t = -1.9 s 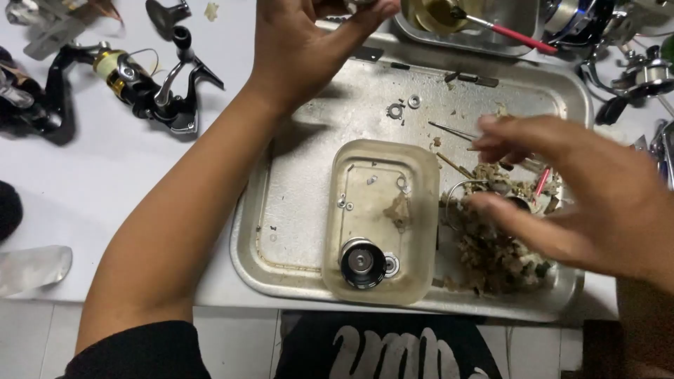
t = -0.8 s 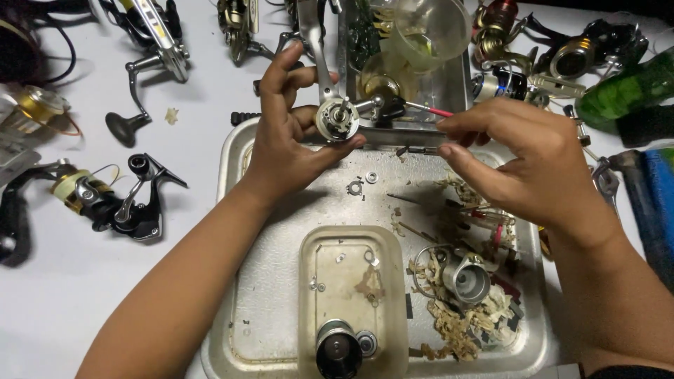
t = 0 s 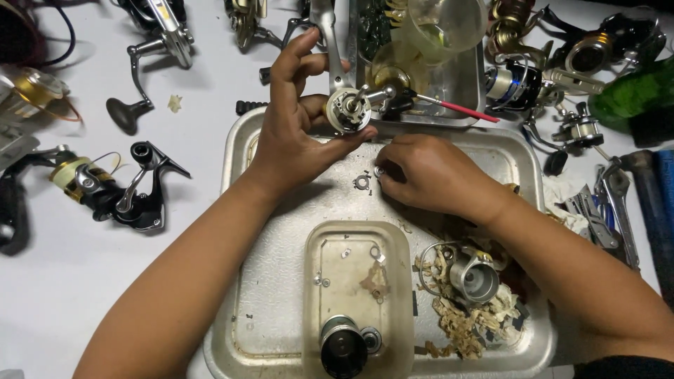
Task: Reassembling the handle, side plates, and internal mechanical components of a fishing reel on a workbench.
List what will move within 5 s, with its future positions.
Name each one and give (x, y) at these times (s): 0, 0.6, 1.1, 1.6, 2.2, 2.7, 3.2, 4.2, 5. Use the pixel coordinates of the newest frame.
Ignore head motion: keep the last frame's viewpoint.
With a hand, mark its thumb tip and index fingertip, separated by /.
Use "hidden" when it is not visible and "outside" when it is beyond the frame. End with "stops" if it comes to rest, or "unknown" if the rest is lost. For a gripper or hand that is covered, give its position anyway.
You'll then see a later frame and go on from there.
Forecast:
silver spinning reel body with handle: (348, 107) (347, 108) (347, 108) (333, 104) (340, 103) (348, 108) (351, 109) stops
small silver metal sleeve: (379, 173) (461, 169) (549, 211) (509, 276) (510, 285) (510, 292) (533, 271) hidden (525, 173)
left hand: (373, 135)/(314, 36) (370, 134)/(313, 38) (370, 132)/(312, 40) (357, 115)/(307, 52) (360, 120)/(327, 69) (372, 122)/(334, 76) (377, 120)/(340, 73) (372, 131)/(321, 44) (376, 142)/(326, 45)
right hand: (383, 179)/(380, 167) (473, 178)/(452, 164) (544, 222)/(547, 201) (515, 286)/(509, 272) (493, 304)/(494, 292) (497, 299)/(506, 290) (553, 271)/(523, 251) (532, 232)/(522, 232) (539, 180)/(531, 159)

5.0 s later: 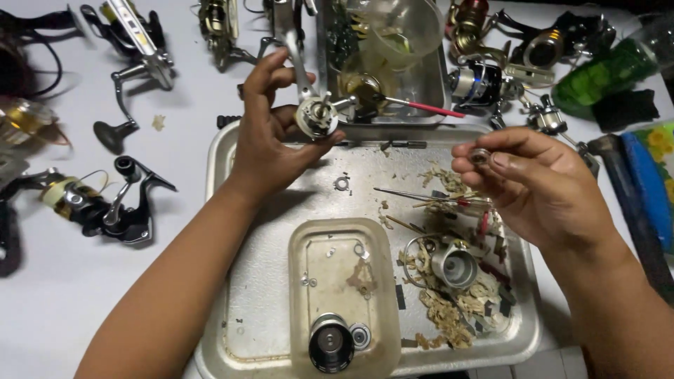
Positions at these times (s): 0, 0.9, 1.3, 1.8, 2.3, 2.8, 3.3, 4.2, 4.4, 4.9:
silver spinning reel body with handle: (315, 115) (325, 122) (326, 123) (326, 124) (333, 127) (337, 130) (337, 128) (343, 133) stops
small silver metal sleeve: (479, 158) (390, 121) (339, 99) (331, 115) (336, 118) (343, 117) (342, 116) (348, 121) stops
left hand: (341, 142)/(283, 56) (341, 155)/(306, 75) (344, 155)/(309, 76) (342, 154)/(323, 103) (343, 161)/(332, 115) (345, 162)/(339, 113) (353, 162)/(346, 110) (351, 164)/(349, 118) stops
right hand: (493, 163)/(482, 145) (343, 110)/(341, 37) (340, 117)/(335, 49) (334, 134)/(325, 68) (342, 133)/(332, 67) (343, 120)/(336, 66) (347, 119)/(338, 79) (351, 116)/(344, 79) (355, 116)/(346, 80) (354, 117)/(347, 83)

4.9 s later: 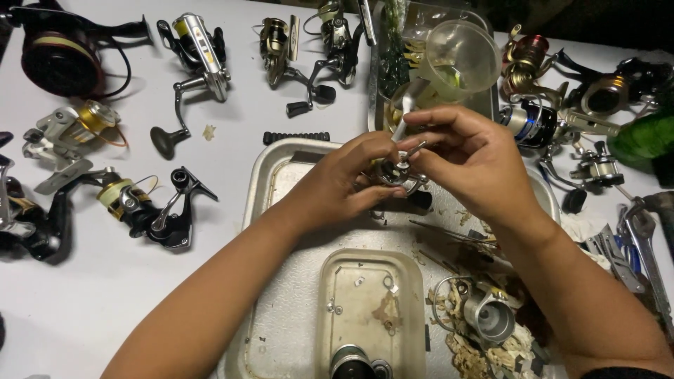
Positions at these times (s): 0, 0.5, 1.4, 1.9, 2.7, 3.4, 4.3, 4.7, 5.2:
silver spinning reel body with handle: (393, 168) (391, 167) (387, 162) (392, 165) (374, 165) (371, 169) (353, 157) (351, 159) (352, 153)
small silver metal sleeve: (403, 159) (401, 158) (396, 158) (401, 162) (380, 167) (378, 172) (355, 157) stops
left hand: (396, 199)/(401, 158) (397, 195)/(397, 159) (398, 181)/(395, 140) (400, 185)/(401, 143) (376, 160)/(395, 144) (372, 167)/(391, 145) (347, 150)/(369, 132) (347, 148)/(366, 128) (349, 151)/(364, 121)
right hand: (408, 156)/(405, 121) (405, 156)/(404, 125) (404, 158)/(401, 141) (409, 165)/(409, 146) (382, 171)/(377, 156) (388, 167)/(377, 158) (355, 142)/(347, 143) (351, 145)/(343, 141) (353, 148)/(345, 142)

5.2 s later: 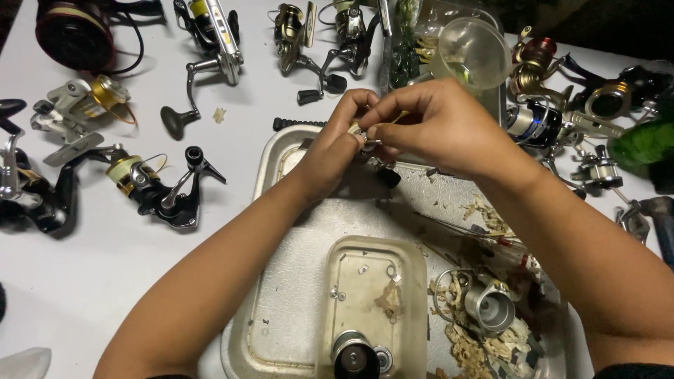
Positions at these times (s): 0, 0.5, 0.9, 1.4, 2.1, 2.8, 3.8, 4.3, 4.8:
silver spinning reel body with handle: (365, 139) (363, 135) (378, 152) (380, 156) (380, 161) (382, 146) (389, 143) (393, 147) (396, 150)
small silver metal sleeve: (370, 144) (369, 140) (386, 163) (384, 170) (384, 173) (386, 156) (398, 153) (404, 156) (409, 160)
left hand: (363, 137)/(379, 108) (363, 137)/(375, 105) (385, 166)/(397, 117) (386, 172)/(400, 122) (387, 177)/(405, 125) (379, 149)/(396, 105) (390, 151)/(401, 107) (398, 154)/(407, 110) (401, 161)/(414, 119)
right hand: (369, 133)/(361, 127) (375, 139)/(365, 120) (393, 169)/(385, 150) (397, 173)/(390, 156) (394, 178)/(389, 160) (395, 159)/(390, 149) (403, 159)/(410, 148) (410, 162)/(417, 149) (415, 168)/(416, 151)

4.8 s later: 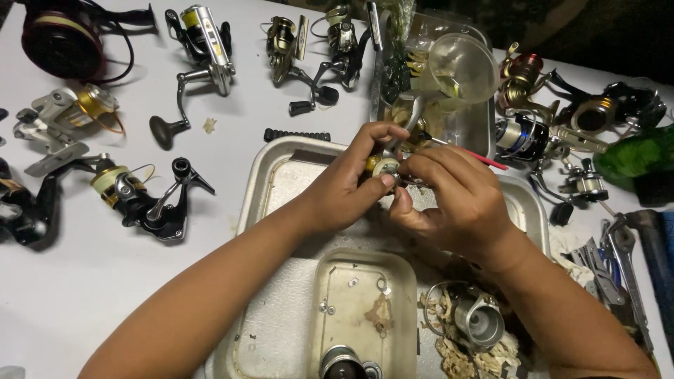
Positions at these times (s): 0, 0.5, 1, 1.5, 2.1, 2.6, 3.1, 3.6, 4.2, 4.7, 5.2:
silver spinning reel body with handle: (385, 165) (380, 165) (388, 163) (392, 167) (386, 171) (386, 174) (389, 181) (387, 188) (384, 168) (394, 173) (397, 176)
small silver metal sleeve: (398, 177) (392, 177) (400, 161) (403, 170) (396, 177) (396, 191) (393, 199) (390, 203) (394, 178) (405, 186) hidden
left hand: (390, 177)/(403, 136) (387, 171)/(394, 125) (390, 156)/(407, 123) (394, 162)/(408, 133) (387, 173)/(403, 137) (394, 189)/(403, 145) (381, 214)/(411, 162) (391, 212)/(408, 163) (385, 170)/(396, 134) (397, 182)/(407, 143) (403, 190)/(413, 149)
right hand: (403, 185)/(405, 168) (394, 192)/(398, 166) (408, 166)/(410, 161) (413, 172)/(414, 167) (405, 179)/(404, 172) (404, 194)/(404, 183) (403, 205)/(400, 173) (400, 209)/(397, 188) (398, 190)/(405, 163) (413, 199)/(413, 183) (413, 202)/(420, 189)

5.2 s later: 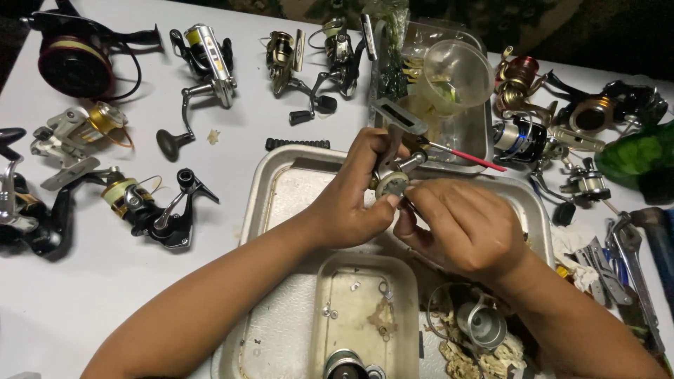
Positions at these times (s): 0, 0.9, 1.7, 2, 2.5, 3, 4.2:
silver spinning reel body with handle: (390, 180) (388, 182) (385, 185) (390, 190) (395, 193) (393, 184) (391, 187)
left hand: (395, 194)/(405, 153) (386, 203)/(393, 165) (381, 210)/(381, 178) (391, 205)/(400, 168) (398, 209)/(408, 170) (398, 194)/(405, 157) (407, 201)/(409, 159)
right hand: (406, 204)/(413, 192) (406, 207)/(409, 190) (402, 216)/(405, 197) (410, 211)/(413, 194) (413, 206)/(416, 198) (421, 199)/(421, 190) (404, 210)/(409, 194)

